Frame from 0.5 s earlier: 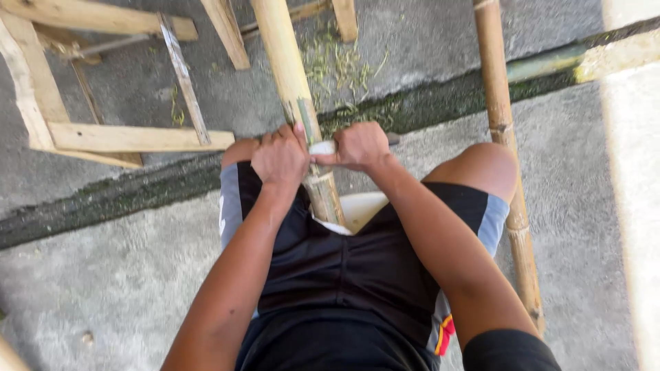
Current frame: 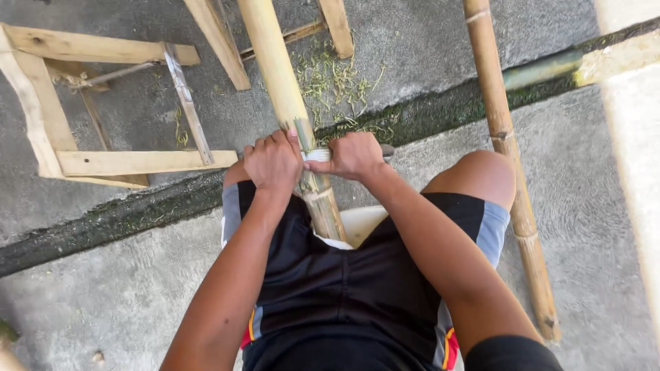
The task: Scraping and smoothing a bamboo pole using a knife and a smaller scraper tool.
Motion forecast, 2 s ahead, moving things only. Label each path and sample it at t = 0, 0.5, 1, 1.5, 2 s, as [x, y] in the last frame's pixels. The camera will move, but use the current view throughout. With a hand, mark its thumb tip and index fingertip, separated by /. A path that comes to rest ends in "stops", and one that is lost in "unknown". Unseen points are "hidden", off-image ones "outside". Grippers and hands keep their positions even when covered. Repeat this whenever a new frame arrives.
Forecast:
knife with dark handle and white-wrapped blade: [320, 156] [318, 142] [318, 134] [318, 134] [315, 120]
left hand: [292, 125]/[282, 139] [289, 117]/[281, 130] [291, 111]/[282, 125] [289, 111]/[282, 121] [285, 95]/[279, 110]
right hand: [306, 161]/[340, 150] [305, 158]/[342, 147] [305, 155]/[339, 145] [305, 150]/[343, 140] [298, 134]/[337, 127]

